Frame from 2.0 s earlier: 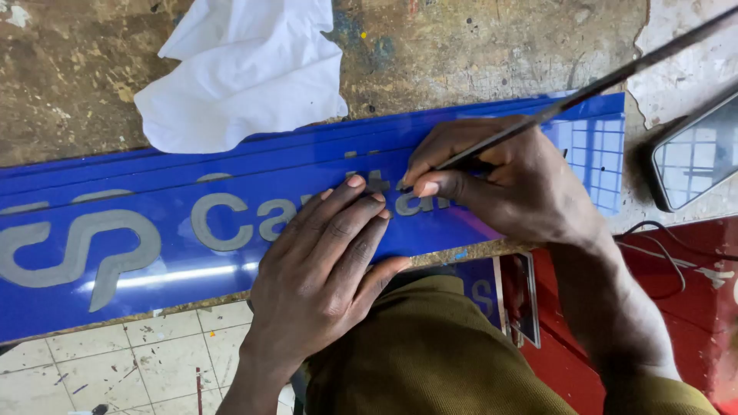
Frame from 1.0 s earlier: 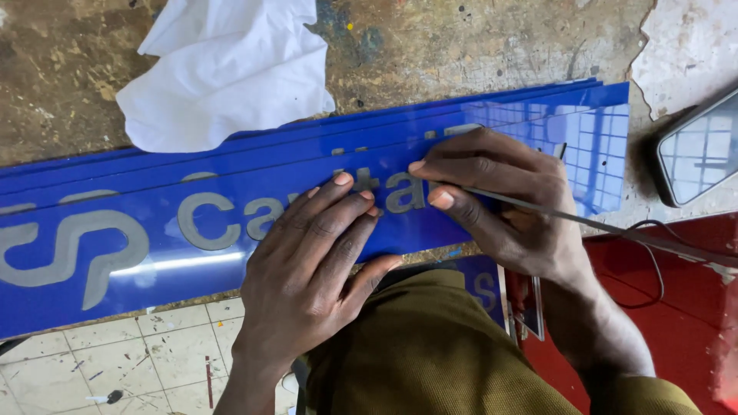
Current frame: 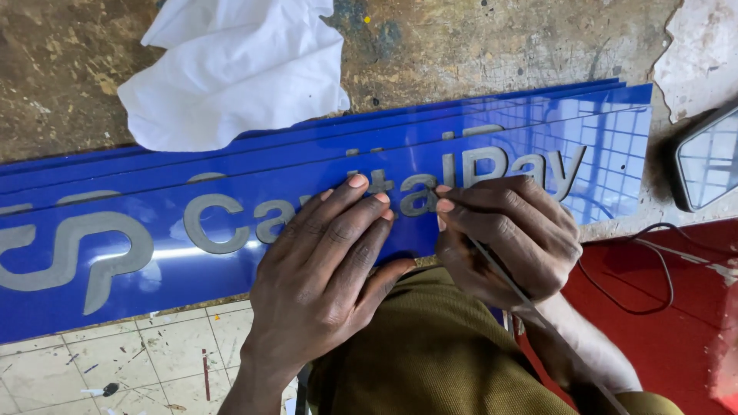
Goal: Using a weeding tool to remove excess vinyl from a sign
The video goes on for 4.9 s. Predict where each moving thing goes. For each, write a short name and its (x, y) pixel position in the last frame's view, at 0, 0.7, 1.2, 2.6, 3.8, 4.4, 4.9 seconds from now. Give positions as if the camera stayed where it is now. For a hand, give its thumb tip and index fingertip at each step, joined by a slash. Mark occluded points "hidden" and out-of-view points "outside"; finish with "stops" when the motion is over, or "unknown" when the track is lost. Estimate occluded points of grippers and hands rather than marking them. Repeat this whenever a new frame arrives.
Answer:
long thin black weeding tool: (533, 309) (529, 300) (527, 295) (536, 300) (554, 268) (570, 273) (606, 295)
left hand: (416, 258)/(393, 216) (417, 259)/(393, 216) (415, 260)/(394, 215) (416, 260)/(393, 219) (419, 245)/(404, 213) (417, 197)/(419, 182) (419, 190)/(414, 197)
right hand: (457, 207)/(440, 211) (448, 198)/(448, 209) (449, 207)/(439, 215) (450, 209)/(443, 214) (493, 224)/(505, 219) (494, 220)/(505, 214) (510, 222)/(518, 218)

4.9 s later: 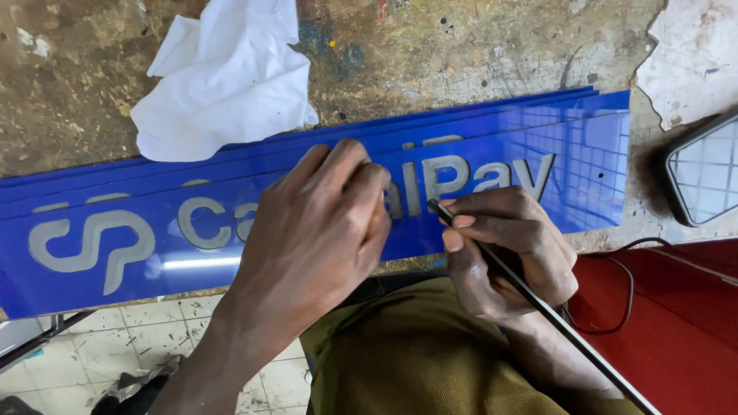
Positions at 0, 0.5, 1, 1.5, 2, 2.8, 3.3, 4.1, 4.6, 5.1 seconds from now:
long thin black weeding tool: (540, 305) (552, 311) (557, 312) (551, 306) (516, 288) (527, 300) (536, 309) stops
left hand: (375, 197)/(369, 204) (372, 203)/(386, 208) (388, 189)/(379, 189) (371, 250)/(372, 219) (360, 242)/(366, 211) (363, 220)/(367, 210) (390, 225)/(359, 241) (379, 212)/(368, 216) (379, 202)/(375, 204) (384, 203)/(372, 200)
right hand: (450, 230)/(461, 226) (456, 241)/(466, 235) (462, 243)/(472, 234) (450, 229)/(463, 227) stops

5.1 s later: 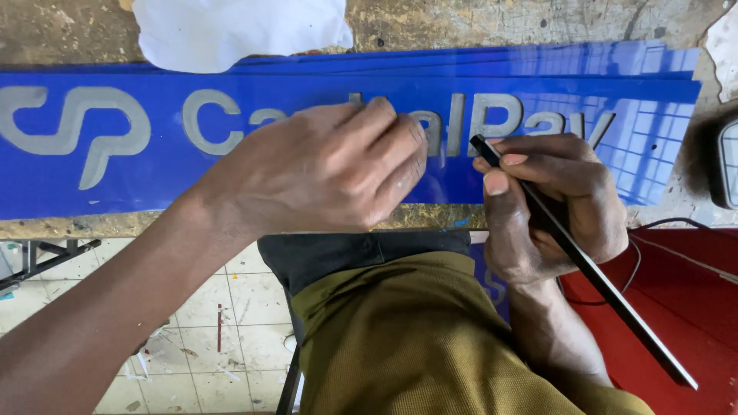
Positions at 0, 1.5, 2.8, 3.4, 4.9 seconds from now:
long thin black weeding tool: (582, 262) (572, 268) (548, 236) (564, 246) outside
blue CapitalPay sign: (311, 137) (307, 150) (301, 149) (305, 150) (285, 148)
left hand: (414, 141)/(400, 138) (386, 182)/(380, 176) (391, 217)/(358, 205) (403, 207)/(403, 165) (386, 144)/(413, 94)
right hand: (497, 172)/(512, 169) (484, 180)/(501, 173) (482, 172)/(495, 175) (474, 166)/(489, 166) outside

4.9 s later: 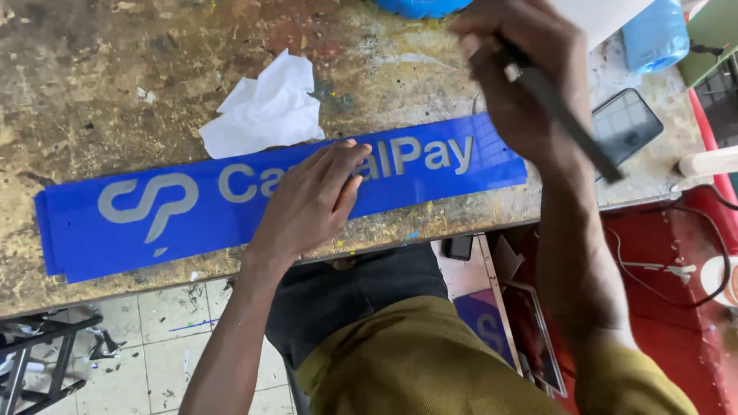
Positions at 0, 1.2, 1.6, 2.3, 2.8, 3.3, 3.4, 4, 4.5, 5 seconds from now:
long thin black weeding tool: (556, 110) (406, 191) (402, 196) (415, 181) (415, 205) (392, 221) (394, 222) (391, 232) (434, 218) (484, 251)
left hand: (359, 179)/(368, 148) (343, 188)/(333, 178) (339, 188)/(332, 180) (336, 193)/(332, 183) (335, 190)/(330, 183) (341, 192)/(333, 181) (342, 192)/(334, 180) (341, 191)/(337, 180) (338, 188)/(339, 174) (347, 174)/(356, 161)
right hand: (466, 33)/(454, 34) (377, 172)/(383, 160) (376, 175)/(383, 161) (378, 166)/(385, 160) (363, 169)/(370, 155) (366, 159)/(379, 163) (362, 157)/(374, 163) (351, 171)/(355, 165) (401, 147)/(390, 157) (448, 172)/(432, 165)

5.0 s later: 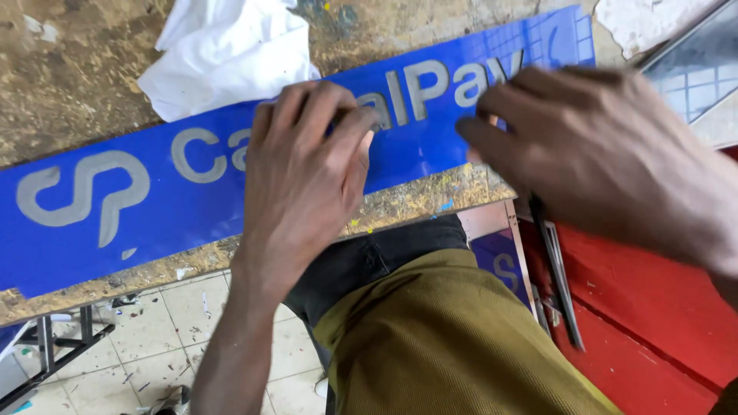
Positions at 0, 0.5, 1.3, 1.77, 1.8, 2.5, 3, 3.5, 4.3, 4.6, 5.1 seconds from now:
long thin black weeding tool: (547, 236) (526, 225) (533, 208) (589, 137) (587, 139) (518, 151) (499, 174) (506, 163) (523, 106) (522, 98) (521, 120)
left hand: (359, 137)/(370, 119) (366, 111)/(365, 118) (336, 58)/(349, 65) (373, 133)/(364, 129) (374, 136)/(367, 131) (369, 134)/(376, 127) (368, 130)/(366, 109) (359, 124)/(361, 109) (359, 122)/(359, 113) (357, 121)/(360, 114) (353, 122)/(358, 114)
right hand: (498, 126)/(476, 117) (446, 128)/(435, 118) (448, 113)/(442, 105) (570, 102)/(464, 94) (587, 100)/(467, 99) (451, 108)/(439, 100) (420, 128)/(413, 114) (402, 128)/(400, 122) (405, 132)/(391, 126) (407, 129)/(396, 120) (404, 138)/(396, 129)

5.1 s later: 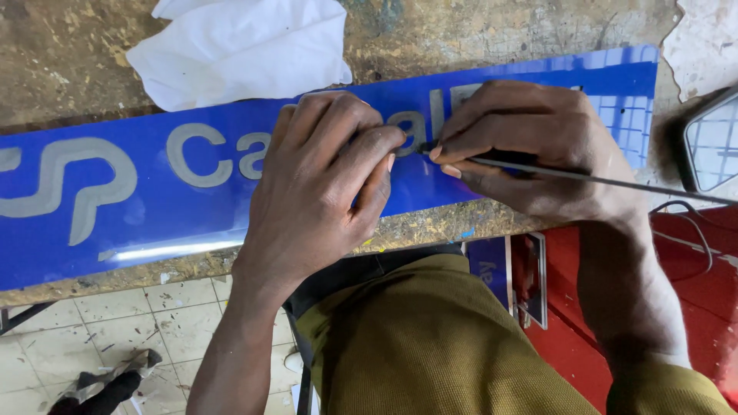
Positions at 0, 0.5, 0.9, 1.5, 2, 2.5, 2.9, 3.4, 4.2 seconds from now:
long thin black weeding tool: (582, 178) (562, 221) (587, 203) (585, 173) (599, 109) (605, 124) (616, 134) (644, 94) (612, 204)
left hand: (388, 146)/(394, 137) (393, 148)/(396, 138) (391, 146)/(396, 140) (392, 144)/(394, 141) (391, 149)/(389, 146) (389, 150)/(391, 144) (379, 156)/(397, 146) (381, 161)/(409, 162) (422, 200)/(403, 184)
right hand: (441, 171)/(433, 157) (432, 166)/(434, 165) (432, 169)/(429, 159) (438, 179)/(426, 161) (442, 162)/(433, 138) (441, 169)/(434, 151) (446, 163)/(437, 153) (479, 124)/(470, 124) (448, 142)/(446, 134)

